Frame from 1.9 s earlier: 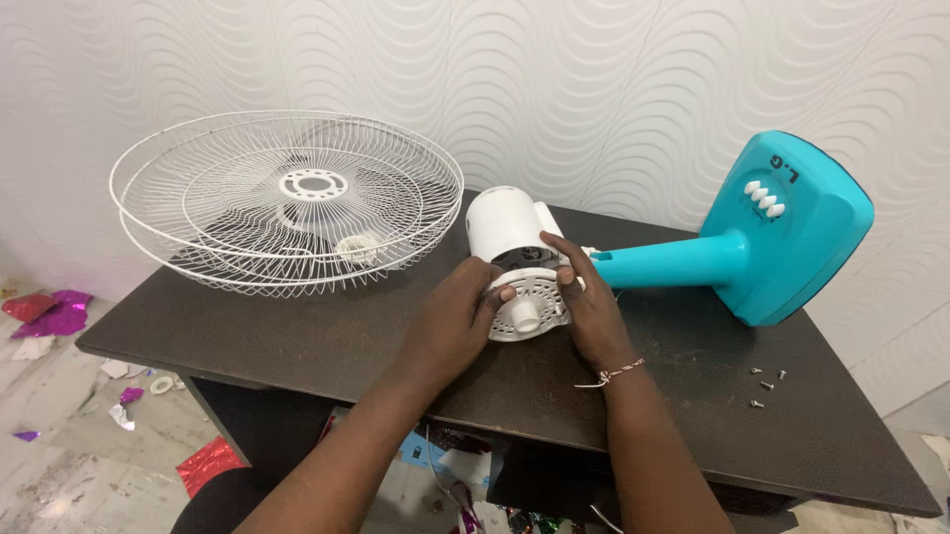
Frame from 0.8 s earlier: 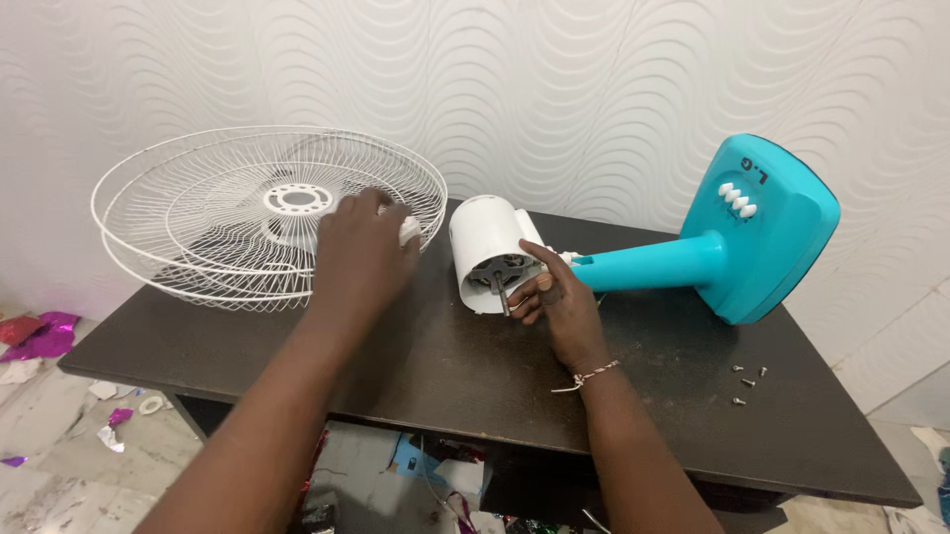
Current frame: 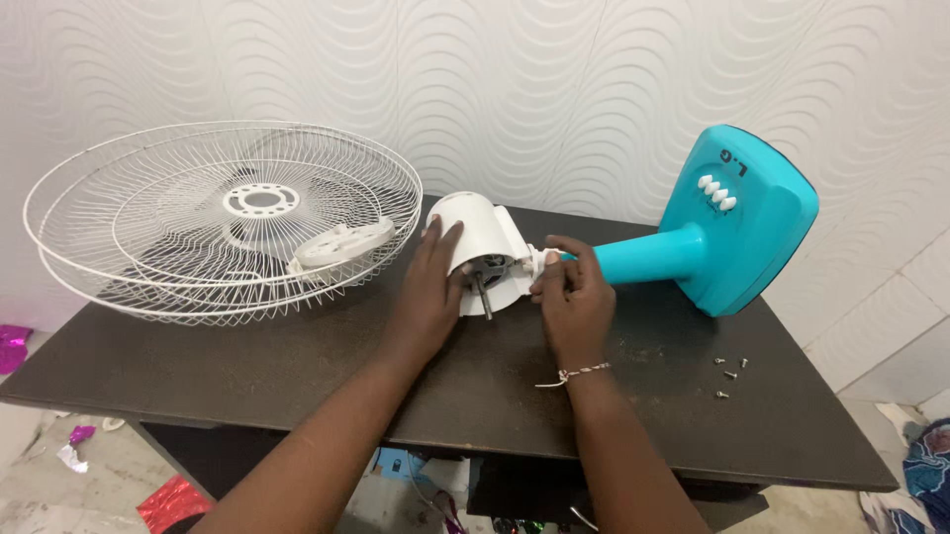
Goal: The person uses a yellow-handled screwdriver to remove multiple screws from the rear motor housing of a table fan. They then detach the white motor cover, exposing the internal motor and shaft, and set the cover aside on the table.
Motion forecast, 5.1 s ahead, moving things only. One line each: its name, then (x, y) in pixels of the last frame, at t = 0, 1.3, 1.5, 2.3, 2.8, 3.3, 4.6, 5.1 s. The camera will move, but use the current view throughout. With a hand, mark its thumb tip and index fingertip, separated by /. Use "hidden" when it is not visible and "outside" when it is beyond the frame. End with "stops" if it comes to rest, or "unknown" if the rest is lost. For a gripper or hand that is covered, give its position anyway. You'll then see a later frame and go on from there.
turquoise fan stand with motor: (661, 255) (658, 257) (661, 257) (679, 258) (683, 263) (681, 264) (690, 260) (689, 260)
left hand: (467, 271)/(459, 221) (438, 278)/(426, 224) (434, 275)/(425, 223) (439, 270)/(436, 222) (438, 267)/(438, 220) (441, 271)/(432, 222) (469, 251)/(443, 233) (456, 259)/(448, 220)
right hand: (546, 257)/(547, 246) (536, 291)/(528, 251) (537, 288)/(531, 257) (547, 277)/(542, 253) (546, 277)/(543, 259) (549, 282)/(542, 261) (559, 243)/(558, 232) (514, 297)/(534, 244)

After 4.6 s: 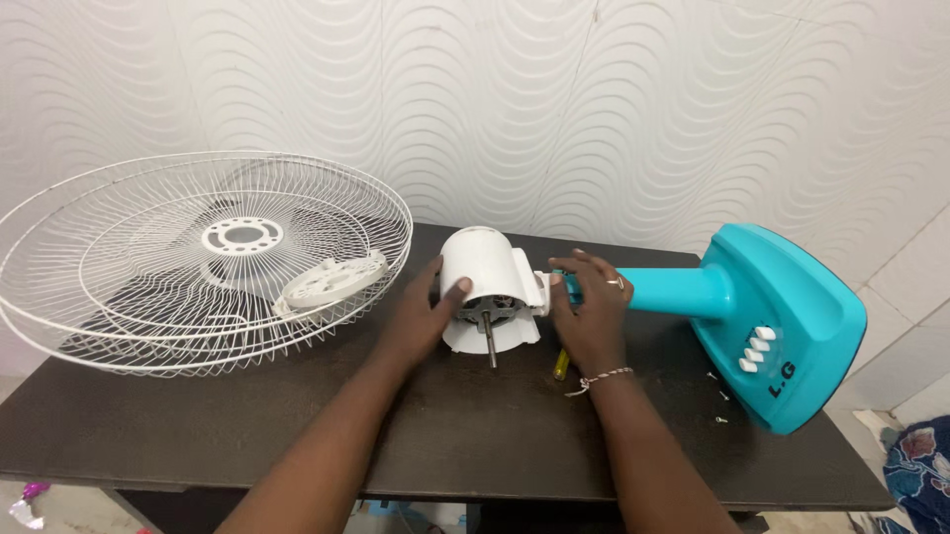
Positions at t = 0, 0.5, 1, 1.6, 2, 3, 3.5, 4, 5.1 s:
white cylindrical motor cover: (484, 274) (481, 274) (478, 271) (482, 273) (482, 257) (466, 225) (487, 203) (477, 233) (511, 209)
turquoise fan stand with motor: (687, 291) (687, 292) (683, 296) (683, 297) (685, 298) (689, 305) (687, 303) (692, 307) (692, 321)
left hand: (467, 282)/(438, 261) (455, 292)/(445, 251) (442, 295)/(438, 251) (465, 298)/(441, 250) (441, 260)/(436, 256) (464, 195)/(436, 213) (459, 159)/(465, 190) (446, 182)/(463, 215) (496, 201)/(454, 206)
right hand: (556, 272)/(555, 261) (513, 327)/(531, 273) (509, 326)/(523, 307) (507, 336)/(526, 310) (510, 334)/(524, 308) (505, 334)/(519, 306) (504, 341)/(516, 313) (501, 351)/(509, 312) (496, 252)/(500, 232)

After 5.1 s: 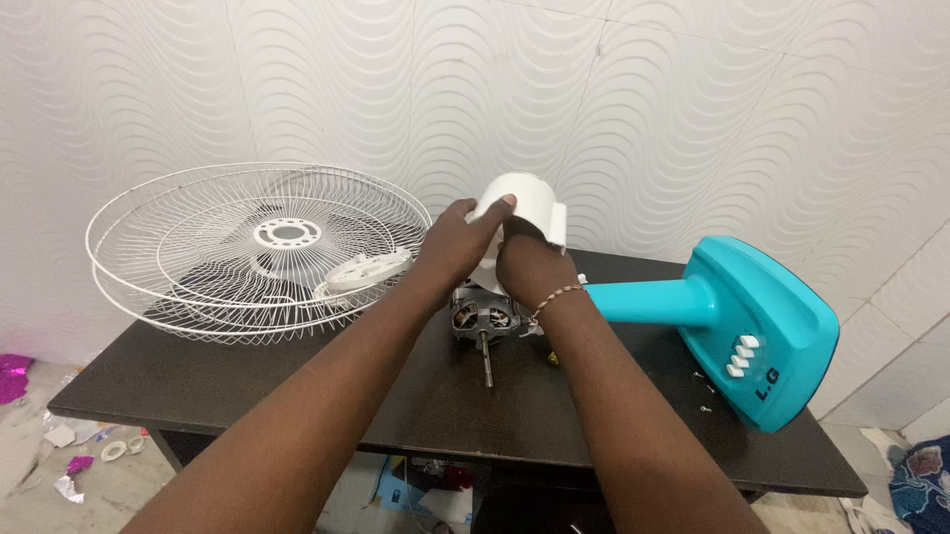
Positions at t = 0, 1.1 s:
white cylindrical motor cover: (520, 212) (448, 181)
left hand: (507, 203)/(471, 210) (439, 164)/(395, 162)
right hand: (506, 250)/(510, 233) (449, 251)/(434, 228)

